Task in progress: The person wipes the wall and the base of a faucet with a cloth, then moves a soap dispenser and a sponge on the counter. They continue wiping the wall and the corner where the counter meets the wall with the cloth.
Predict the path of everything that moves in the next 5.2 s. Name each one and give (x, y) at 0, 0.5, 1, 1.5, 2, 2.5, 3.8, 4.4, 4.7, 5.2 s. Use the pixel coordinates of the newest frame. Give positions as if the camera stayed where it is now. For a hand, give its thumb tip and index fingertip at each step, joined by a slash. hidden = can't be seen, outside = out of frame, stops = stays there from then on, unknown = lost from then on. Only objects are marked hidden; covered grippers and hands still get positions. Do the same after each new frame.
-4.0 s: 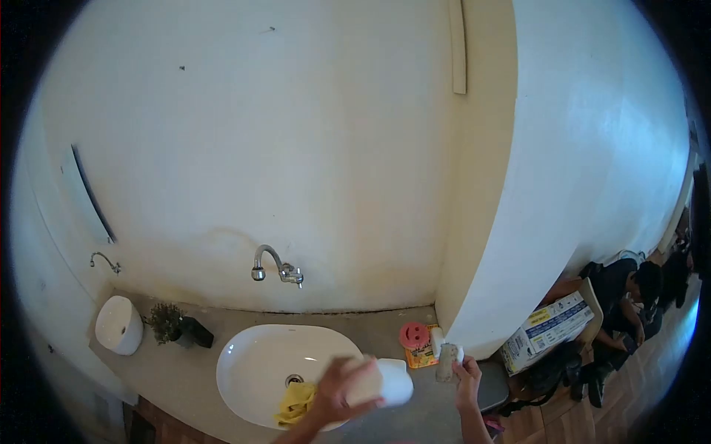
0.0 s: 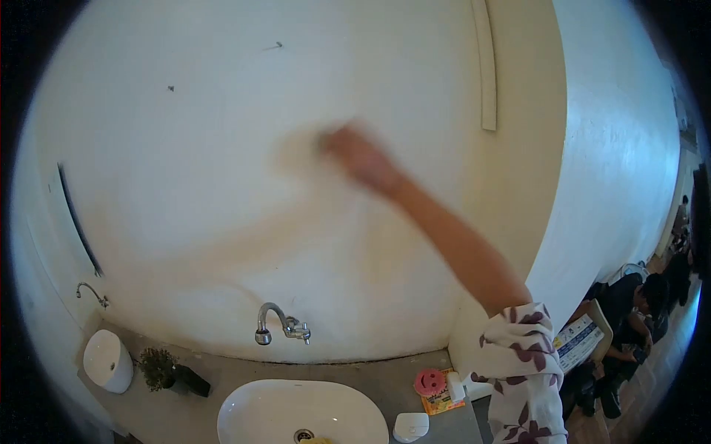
grey-white cleaning cloth: hidden (327, 273) (347, 297) (363, 316) (361, 305) (334, 296) (318, 342) (322, 336) (340, 336) (359, 300)

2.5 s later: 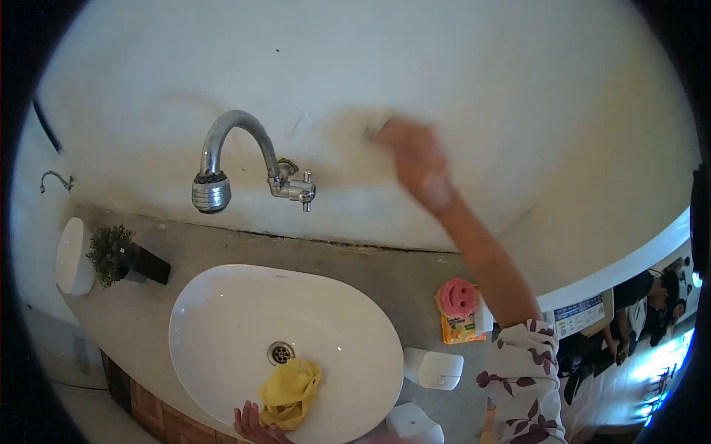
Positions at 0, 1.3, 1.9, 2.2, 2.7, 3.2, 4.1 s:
grey-white cleaning cloth: (375, 131) (323, 210) (333, 202) (361, 206) (415, 148) (477, 120) (455, 211)
right hand: (397, 154)/(386, 147) (337, 218)/(330, 210) (352, 210)/(342, 205) (379, 216)/(368, 207) (428, 172)/(426, 157) (479, 157)/(478, 147) (466, 222)/(463, 215)

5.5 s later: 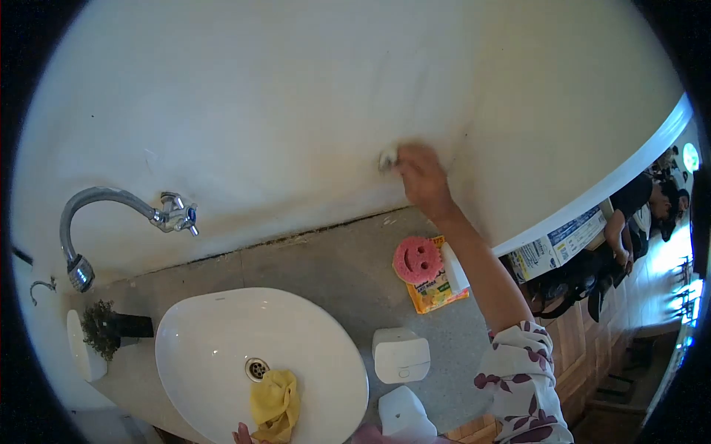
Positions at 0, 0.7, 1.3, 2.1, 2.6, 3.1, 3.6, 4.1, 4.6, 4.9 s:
grey-white cleaning cloth: (389, 160) (406, 157) (451, 81) (482, 77) (477, 55) (444, 133) (432, 166) (427, 188) (438, 152) (425, 127)
left hand: (265, 443)/(239, 432) (266, 442)/(243, 433) outside/(232, 442) outside/(244, 430) outside/(245, 431) (269, 438)/(246, 424) outside/(239, 433) (262, 442)/(246, 428) (259, 443)/(242, 427) (267, 443)/(246, 429)
right hand: (403, 166)/(398, 159) (422, 161)/(419, 158) (452, 103)/(457, 101) (462, 93)/(479, 73) (463, 67)/(484, 55) (445, 135)/(449, 130) (436, 165)/(445, 163) (432, 186)/(439, 182) (435, 152)/(447, 151) (431, 130)/(444, 127)

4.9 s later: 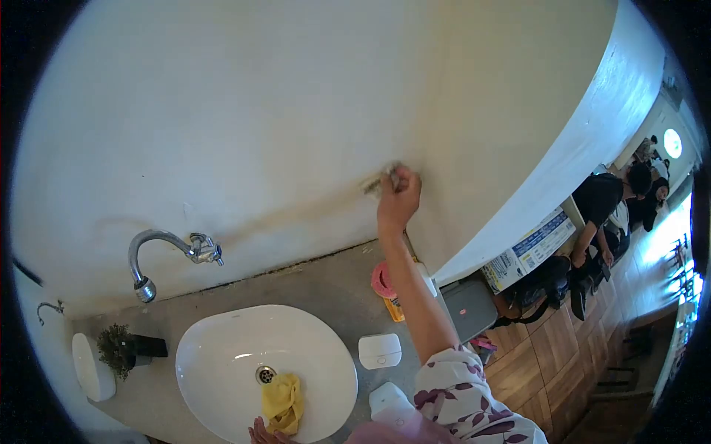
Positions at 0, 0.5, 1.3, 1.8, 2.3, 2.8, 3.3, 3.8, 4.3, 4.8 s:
grey-white cleaning cloth: (383, 180) (359, 231) (356, 230) (359, 242) (378, 325) (323, 430) (381, 306) (290, 247) (375, 228) (389, 236)
left hand: (278, 429)/(260, 421) (278, 430)/(264, 419) (274, 428)/(261, 420) (273, 432)/(257, 422) (276, 430)/(256, 422) (316, 437)/(305, 428) (292, 431)/(275, 420) (262, 425)/(242, 419) stops
right hand: (388, 182)/(398, 178) (357, 229)/(365, 224) (361, 225)/(365, 223) (357, 236)/(353, 226) (395, 339)/(371, 309) (332, 441)/(330, 426) (390, 305)/(391, 293) (291, 244)/(296, 238) (380, 223)/(384, 222) (395, 231)/(399, 228)

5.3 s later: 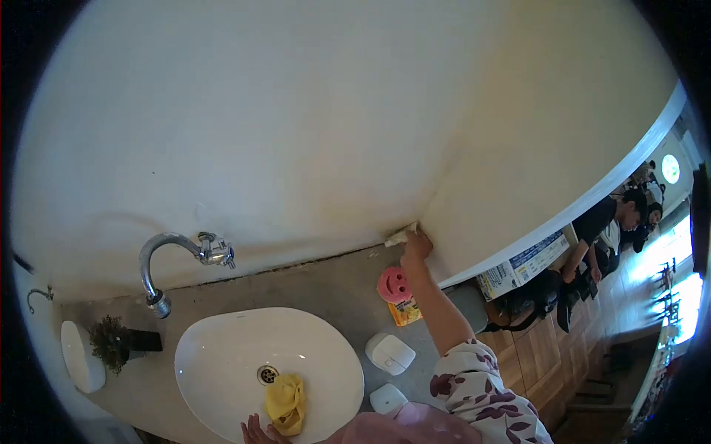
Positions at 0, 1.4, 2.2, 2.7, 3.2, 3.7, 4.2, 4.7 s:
grey-white cleaning cloth: (401, 234) (400, 236) (399, 235) (387, 240) (393, 238) (393, 239) (391, 241) (387, 242)
right hand: (408, 230)/(410, 228) (402, 240)/(408, 236) (406, 236)/(409, 231) (387, 236)/(395, 234) (400, 231)/(404, 231) (396, 236)/(401, 235) (391, 236)/(392, 234) (387, 232)/(387, 234)

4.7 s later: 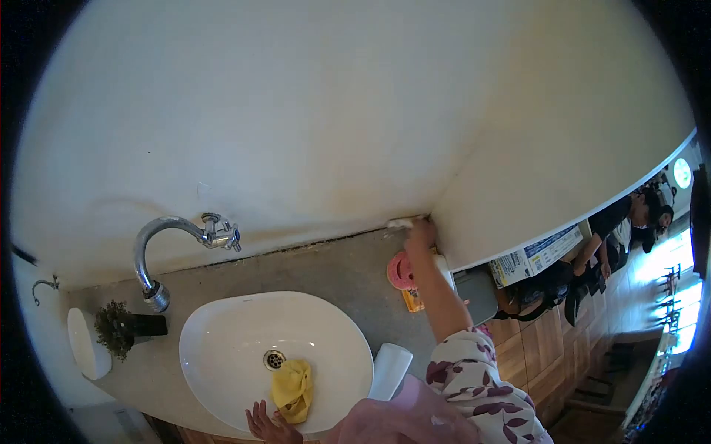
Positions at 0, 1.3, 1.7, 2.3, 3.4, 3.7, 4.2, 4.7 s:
grey-white cleaning cloth: (402, 223) outside outside (370, 418) outside outside outside outside
white plastic dispenser: (395, 384) (395, 384) (395, 384) (430, 385) outside outside outside (155, 400)
left hand: (279, 412)/(262, 404) outside outside (377, 427)/(369, 420) outside outside outside/(159, 440) outside/(172, 443)
right hand: (403, 212)/(403, 214) (491, 435)/(491, 423) (442, 403)/(450, 396) (425, 386)/(433, 374) outside outside (146, 432)/(150, 398) (155, 403)/(143, 377)

